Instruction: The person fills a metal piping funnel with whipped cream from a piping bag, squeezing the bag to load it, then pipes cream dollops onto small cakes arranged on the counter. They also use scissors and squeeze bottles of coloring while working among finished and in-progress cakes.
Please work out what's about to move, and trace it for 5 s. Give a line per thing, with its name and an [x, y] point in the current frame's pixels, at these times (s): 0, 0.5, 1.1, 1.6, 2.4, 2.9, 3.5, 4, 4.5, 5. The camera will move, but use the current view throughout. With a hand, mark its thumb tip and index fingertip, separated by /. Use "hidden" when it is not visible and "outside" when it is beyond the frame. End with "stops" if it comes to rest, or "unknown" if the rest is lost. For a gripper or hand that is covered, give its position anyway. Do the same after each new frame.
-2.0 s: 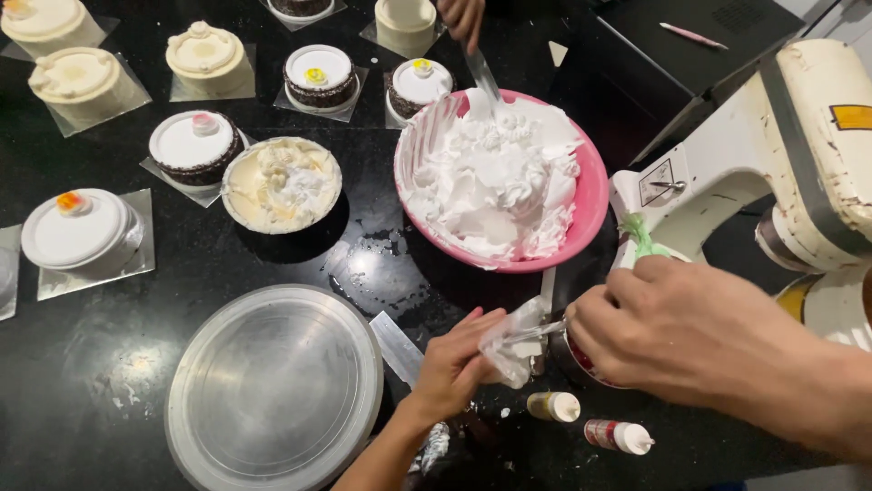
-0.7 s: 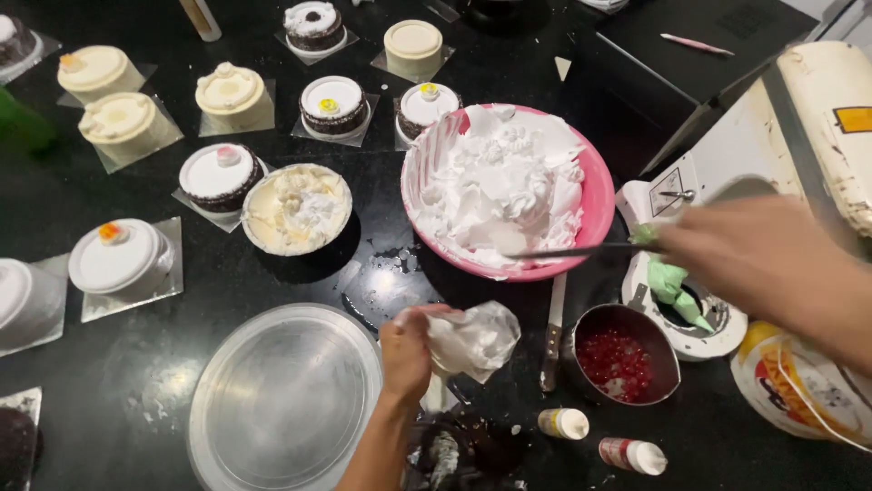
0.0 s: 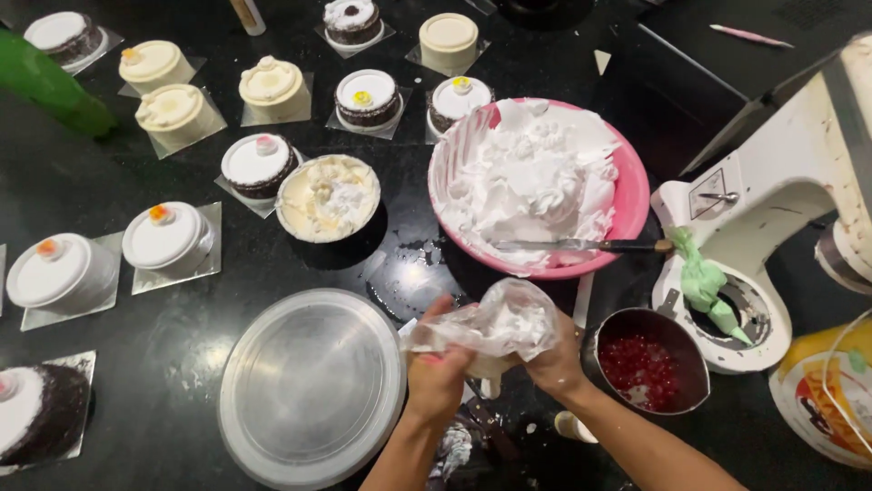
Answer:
white piping bag: [499, 331] [442, 326] [528, 262] [572, 141] [615, 187] [667, 193] [684, 290] [654, 377] [534, 399] [531, 424]
metal flower nail: hidden hidden hidden hidden hidden hidden [448, 422] [414, 446] [383, 490] outside
left hand: [469, 348]/[448, 299] [462, 308]/[465, 279] [563, 267]/[567, 252] [568, 160]/[570, 161] [563, 264]/[554, 233] [414, 481]/[412, 450] [452, 465]/[448, 468] [427, 463]/[436, 463] outside/[364, 483] outside
right hand: [498, 339]/[507, 299] [457, 368]/[450, 317] [517, 287]/[515, 263] [537, 204]/[536, 188] [580, 194]/[565, 186] [626, 179]/[629, 163] [677, 269]/[667, 273] [678, 366]/[624, 332] [508, 396]/[490, 411] [514, 409]/[495, 426]

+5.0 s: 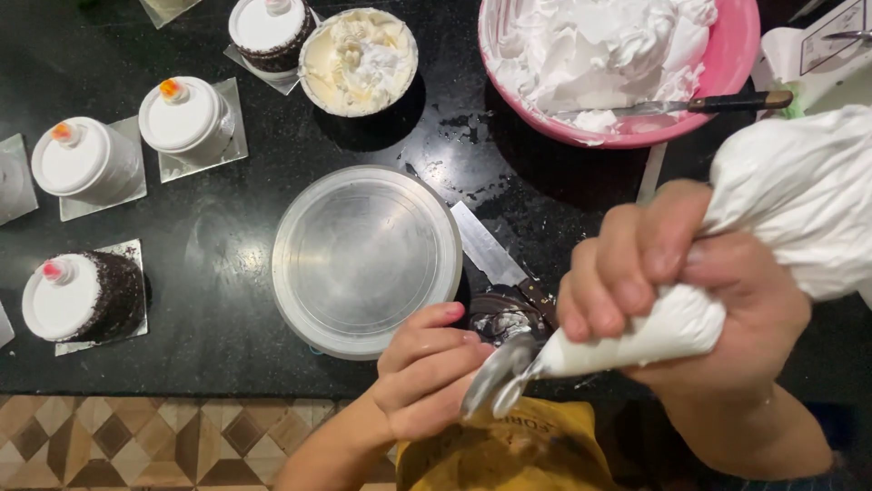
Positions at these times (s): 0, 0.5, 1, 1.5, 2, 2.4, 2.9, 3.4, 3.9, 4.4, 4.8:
white piping bag: [729, 266] [720, 291] [744, 319] [759, 344] [755, 370] [748, 343] [594, 399] [730, 414] [750, 324] outside outside
metal flower nail: [497, 378] [486, 386] [490, 386] [513, 427] [506, 399] [516, 434] [502, 380] [502, 374] [494, 361] [545, 127] [534, 209]
left hand: [490, 383]/[486, 361] [481, 395]/[467, 369] [525, 417]/[482, 374] [521, 445]/[503, 411] [523, 423]/[501, 384] [528, 450]/[520, 413] [517, 386]/[504, 361] [536, 389]/[529, 358] [523, 387]/[515, 338] [541, 128]/[538, 127] [535, 201]/[534, 199]
right hand: [698, 252]/[673, 272] [712, 273]/[696, 306] [765, 300]/[738, 340] [818, 331]/[766, 372] [853, 332]/[780, 387] [822, 299]/[759, 366] [819, 471]/[781, 465] [830, 386]/[779, 403] outside/[805, 294] outside/[855, 355] outside

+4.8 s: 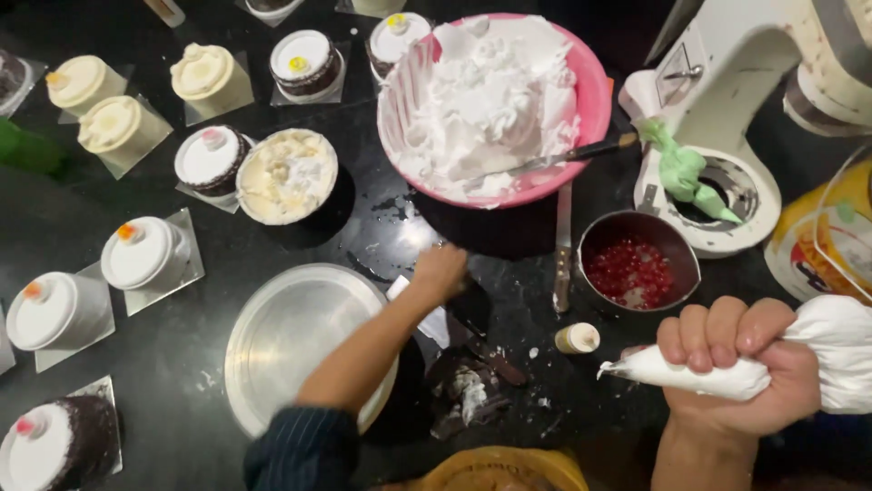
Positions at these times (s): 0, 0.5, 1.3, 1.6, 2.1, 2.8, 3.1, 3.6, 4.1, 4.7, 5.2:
white piping bag: [756, 366] [584, 336] [560, 384] [560, 395] [564, 406] [558, 414] [572, 425] [562, 418] outside [556, 470] [569, 466]
metal flower nail: [463, 277] [413, 401] [419, 486] [415, 489] outside outside outside outside outside [422, 469] [405, 438]
left hand: [462, 270]/[462, 267] [420, 398]/[413, 378] outside/[410, 471] outside/[397, 474] outside outside outside outside outside/[426, 477] [447, 481]/[442, 448] [426, 444]/[422, 422]
right hand: [777, 347]/[750, 365] [581, 327]/[554, 335] [550, 394]/[533, 423] [559, 402]/[550, 440] [587, 413]/[583, 470] [605, 436]/outside [630, 442]/outside [610, 456]/outside outside [602, 438]/[578, 474] [634, 405]/[593, 448]

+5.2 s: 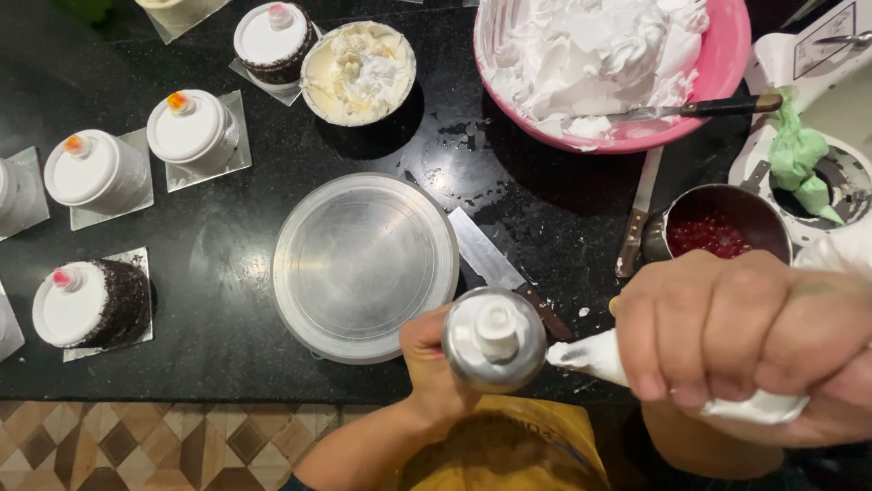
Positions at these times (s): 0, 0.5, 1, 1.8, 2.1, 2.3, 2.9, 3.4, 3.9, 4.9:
white piping bag: [749, 396] [749, 362] [740, 324] [740, 313] [724, 292] [741, 313] [725, 326] [706, 300] [699, 283] [677, 259]
metal flower nail: [493, 340] [498, 334] [500, 322] [494, 327] [482, 317] [471, 307] [466, 303] [470, 304] [473, 302] [465, 295]
left hand: [515, 350]/[513, 329] [523, 339]/[517, 320] [502, 326]/[508, 316] [499, 328]/[507, 316] [486, 324]/[505, 319] [485, 316]/[497, 301] [481, 304]/[479, 289] [476, 305]/[487, 302] [476, 306]/[491, 306] [467, 303]/[481, 306]
right hand: outside/[785, 384] [787, 380]/[702, 395] [792, 339]/[695, 359] [726, 321]/[676, 344] [707, 294]/[665, 320] [765, 307]/[700, 344] [728, 352]/[651, 364] [715, 318]/[641, 331] [663, 291]/[628, 312] [630, 272]/[614, 291]

